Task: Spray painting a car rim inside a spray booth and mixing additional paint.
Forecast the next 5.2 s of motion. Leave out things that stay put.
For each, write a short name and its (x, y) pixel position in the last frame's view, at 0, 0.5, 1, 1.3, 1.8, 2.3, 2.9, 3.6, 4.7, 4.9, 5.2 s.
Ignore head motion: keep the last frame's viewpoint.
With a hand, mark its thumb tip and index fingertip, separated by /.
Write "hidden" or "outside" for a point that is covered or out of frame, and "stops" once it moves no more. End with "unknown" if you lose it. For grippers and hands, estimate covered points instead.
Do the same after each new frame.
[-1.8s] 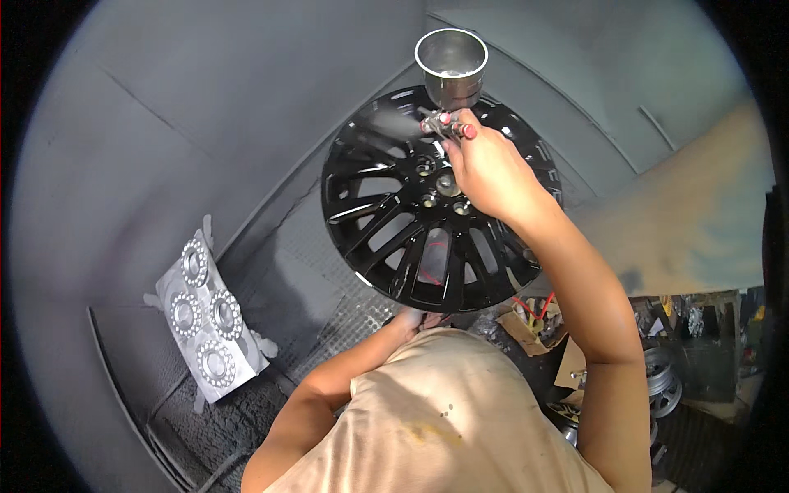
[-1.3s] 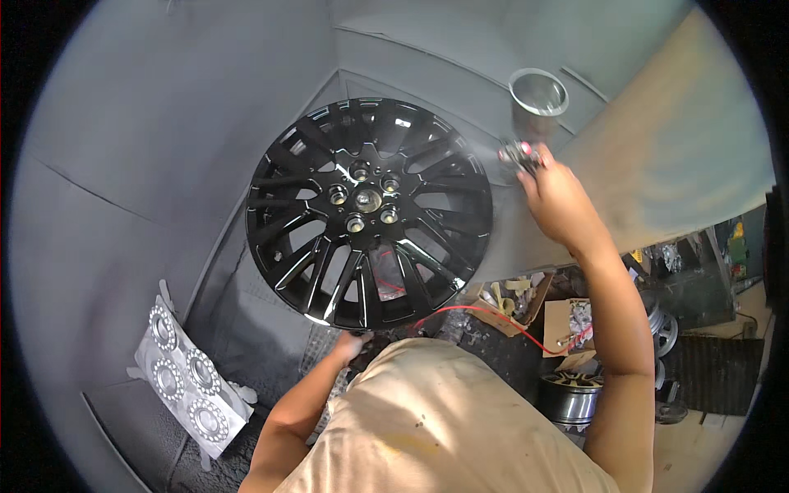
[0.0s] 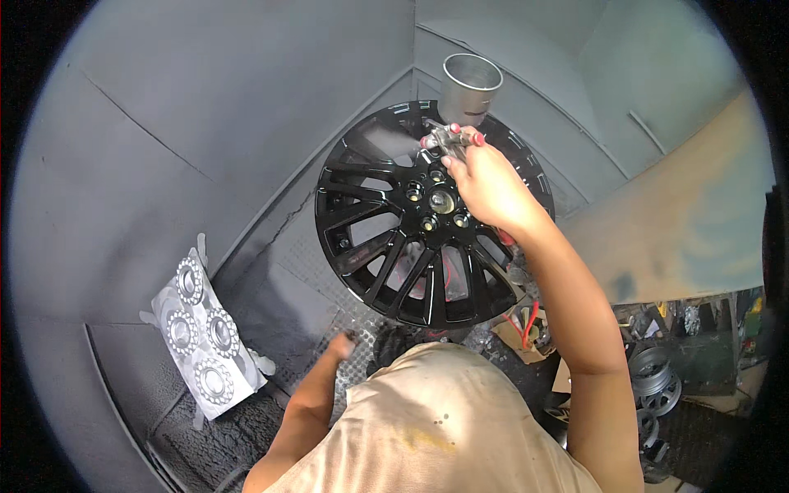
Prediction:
metal spray gun with paint cup: (460, 126) (514, 119) (606, 282) (551, 337) (538, 322) (531, 320) (534, 331) (534, 327) (539, 349) (529, 357) (500, 379)
left hand: (360, 340)/(355, 336) (356, 328)/(355, 331) (352, 269)/(360, 266) (365, 292)/(371, 288) (405, 319)/(411, 318) (412, 320)/(416, 316) (419, 335)/(415, 328) (380, 330)/(377, 326) (415, 419)/(406, 415) (417, 435)/(406, 432) (431, 451)/(422, 445)
right hand: (449, 156)/(464, 163) (502, 149)/(511, 138) (582, 296)/(584, 288) (531, 350)/(531, 348) (515, 335)/(519, 328) (511, 334)/(509, 331) (515, 346)/(518, 341) (511, 340)/(522, 334) (530, 374)/(535, 353) (520, 381)/(524, 356) (500, 400)/(499, 379)

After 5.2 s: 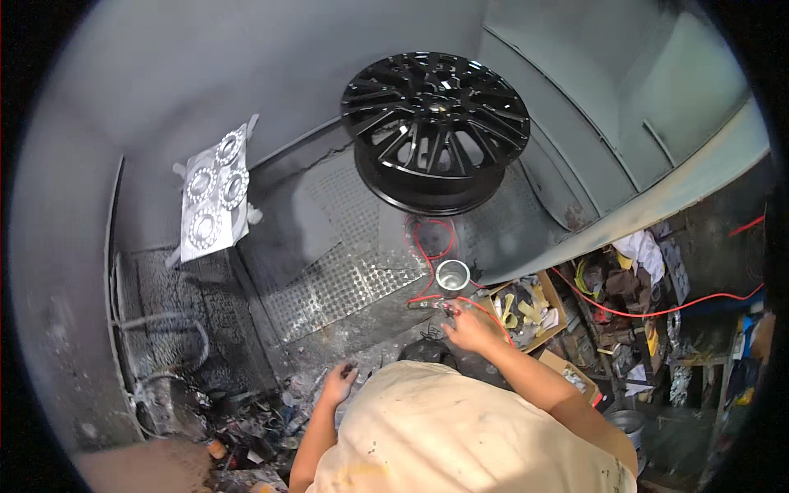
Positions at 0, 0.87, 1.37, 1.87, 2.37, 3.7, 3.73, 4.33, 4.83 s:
glossy black car rim: (435, 118) (435, 118) (435, 118) (435, 118) (435, 118) (435, 124) (435, 125) (428, 98) (348, 71)
metal spray gun with paint cup: (449, 293) (190, 386) (152, 376) (164, 411) (160, 425) stops
left hand: (356, 372)/(352, 366) (380, 491)/(382, 488) (406, 468)/(409, 466) (446, 458)/(449, 456) (338, 475)/(333, 473) (345, 170)/(359, 177) (345, 165)/(359, 173) (359, 141)/(378, 157) (166, 123)/(212, 112)
right hand: (443, 325)/(450, 303) (219, 405)/(207, 382) (161, 386)/(157, 370) (172, 418)/(169, 400) (359, 406)/(363, 391) (492, 163)/(485, 158) (491, 164)/(483, 159) (516, 185)/(504, 177) (366, 88)/(336, 91)

